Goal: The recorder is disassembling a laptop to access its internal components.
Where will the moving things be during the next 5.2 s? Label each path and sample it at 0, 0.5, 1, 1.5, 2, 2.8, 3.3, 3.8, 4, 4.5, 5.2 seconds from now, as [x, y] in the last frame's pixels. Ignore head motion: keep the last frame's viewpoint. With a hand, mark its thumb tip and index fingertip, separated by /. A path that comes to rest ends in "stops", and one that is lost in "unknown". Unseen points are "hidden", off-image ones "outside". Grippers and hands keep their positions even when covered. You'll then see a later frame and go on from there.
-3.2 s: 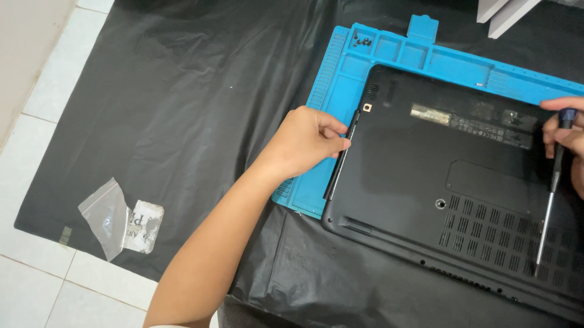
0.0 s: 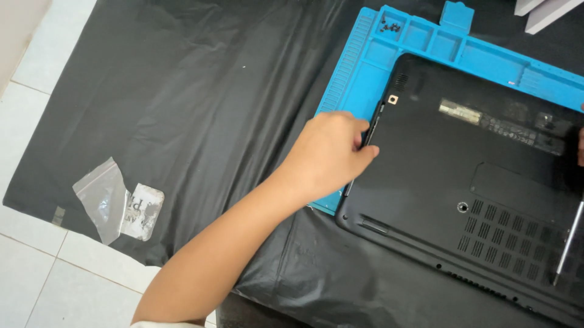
thin black drive bezel strip: [367, 138] [368, 135] [370, 131] [352, 108] [343, 139] stops
black L-shaped access panel: [529, 193] [529, 193] [529, 193] [529, 193] [529, 193] [529, 193] outside outside outside outside outside
left hand: [375, 152]/[356, 148] [395, 152]/[373, 108] [364, 129]/[367, 118] [345, 113]/[346, 99] [419, 191]/[443, 142] [415, 271]/[476, 199] [421, 275]/[478, 199] [422, 277]/[478, 201] [421, 277]/[477, 201] [423, 278]/[477, 203] [424, 258]/[468, 199]

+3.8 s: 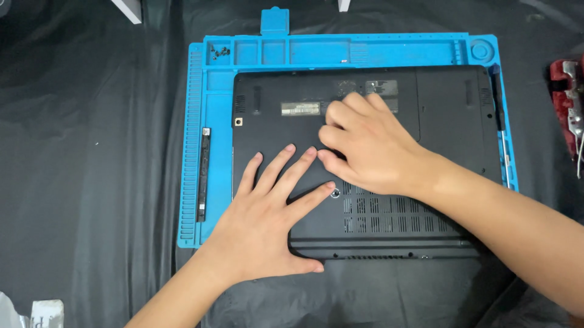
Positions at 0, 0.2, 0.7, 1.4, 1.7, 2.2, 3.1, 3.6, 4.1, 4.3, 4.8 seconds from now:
black L-shaped access panel: [443, 137] [444, 138] [454, 124] [466, 134] [442, 143] [457, 60] [466, 72] stops
black laptop bottom cover: [363, 164] [363, 164] [363, 164] [363, 164] [363, 164] [363, 164] [363, 164] [363, 164] [364, 158] [366, 160] [365, 151]
left hand: [317, 272]/[331, 186] [316, 273]/[330, 186] [316, 274]/[330, 188] [306, 257]/[318, 189] [287, 201]/[291, 166] [275, 183]/[270, 146] [270, 182]/[261, 144] [246, 166]/[240, 129] [258, 166]/[247, 129] [252, 160]/[246, 128] [237, 153]/[237, 123]
right hand: [326, 161]/[335, 148] [323, 160]/[336, 148] [321, 148]/[356, 151] [450, 163]/[458, 130] [441, 161]/[415, 126] [409, 92]/[400, 61] [281, 272]/[263, 234] [268, 259]/[248, 235] [266, 263]/[259, 251] [266, 266]/[263, 255] [251, 280]/[259, 264]

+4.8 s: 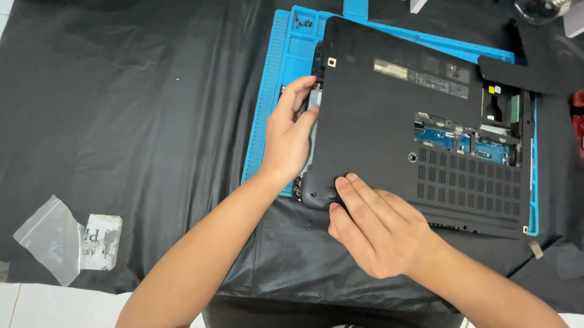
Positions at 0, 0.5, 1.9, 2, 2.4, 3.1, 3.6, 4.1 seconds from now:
black L-shaped access panel: [536, 73] [536, 73] [485, 96] [457, 109] [470, 124] [226, 91] [172, 102] [172, 102]
black laptop bottom cover: [424, 130] [416, 136] [413, 142] [413, 143] [392, 144] [398, 152] [382, 153] [419, 134]
left hand: [312, 106]/[316, 79] [310, 110]/[326, 97] [321, 110]/[326, 100] [321, 113]/[326, 102] [303, 124]/[310, 105] [345, 104]/[342, 91] [346, 111]/[336, 89] [336, 117]/[326, 99]
right hand: [330, 214]/[339, 201] [380, 213]/[402, 185] outside [581, 88]/outside [579, 133]/[580, 112] [261, 72]/[239, 57] [243, 103]/[220, 88] unknown

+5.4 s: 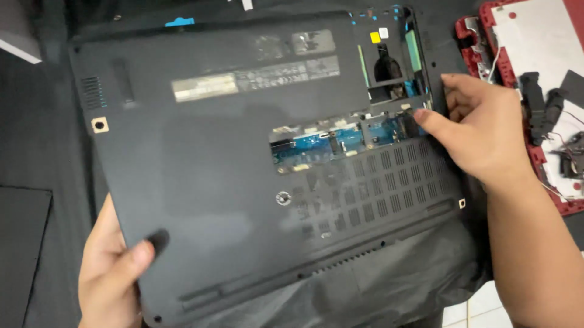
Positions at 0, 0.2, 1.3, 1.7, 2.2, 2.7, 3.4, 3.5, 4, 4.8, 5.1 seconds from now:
black laptop bottom cover: [278, 159] [282, 156] outside outside outside stops
left hand: [149, 236]/[150, 170] [123, 209]/[142, 160] outside outside outside [204, 248]/[148, 188] [212, 263]/[165, 187] [212, 263]/[167, 189] [186, 249]/[116, 186] [179, 237]/[145, 190] [163, 223]/[138, 192]
right hand: [420, 116]/[431, 89] [442, 100]/[433, 78] unknown

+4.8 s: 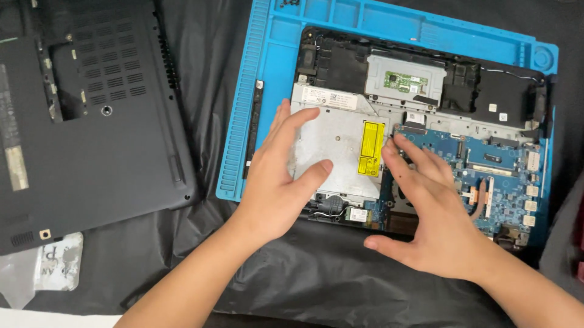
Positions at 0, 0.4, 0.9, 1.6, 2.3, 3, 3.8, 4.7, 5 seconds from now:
thin black drive bezel strip: [254, 128] [254, 128] [254, 128] [254, 128] [254, 122] [306, 118] [324, 145] [380, 132] [391, 145]
silver optical drive with yellow label: [339, 143] [323, 144] [334, 132] [398, 128] [363, 153] [351, 149] [340, 149] [352, 146] [348, 149]
left hand: [327, 167]/[315, 113] [304, 149]/[296, 112] [316, 183]/[292, 107] [301, 280]/[345, 134] [272, 146]/[245, 128] [291, 156]/[301, 132] [316, 152]/[332, 138] [370, 185]/[414, 148] [382, 174]/[420, 143]
right hand: [368, 244]/[387, 150] [358, 244]/[370, 151] [358, 236]/[364, 152] [369, 192]/[410, 116] [363, 194]/[383, 146] [361, 196]/[372, 148] [357, 196]/[368, 146] [358, 188]/[376, 131] [355, 189]/[371, 135]

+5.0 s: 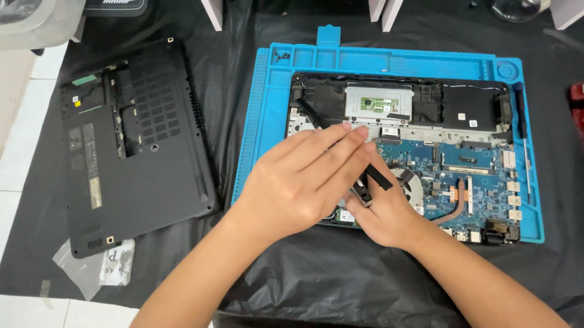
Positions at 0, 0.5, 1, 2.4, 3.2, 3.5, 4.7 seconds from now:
thin black drive bezel strip: [345, 145] [372, 158] [360, 146] [370, 155] [360, 151] [358, 152] [360, 147]
silver optical drive with yellow label: [341, 164] [358, 163] [358, 175] [361, 171] [362, 173] [361, 170] [357, 168]
left hand: [343, 168]/[362, 141] [357, 165]/[375, 140] [364, 157]/[369, 130] [320, 141]/[330, 119] [341, 149]/[335, 122] [348, 152]/[334, 120] [347, 150]/[327, 98]
right hand: [348, 197]/[353, 148] [383, 199]/[405, 151] [392, 172]/[400, 165] [430, 179]/[418, 172] [399, 169]/[407, 158] [396, 171]/[404, 162] [404, 167]/[416, 159]

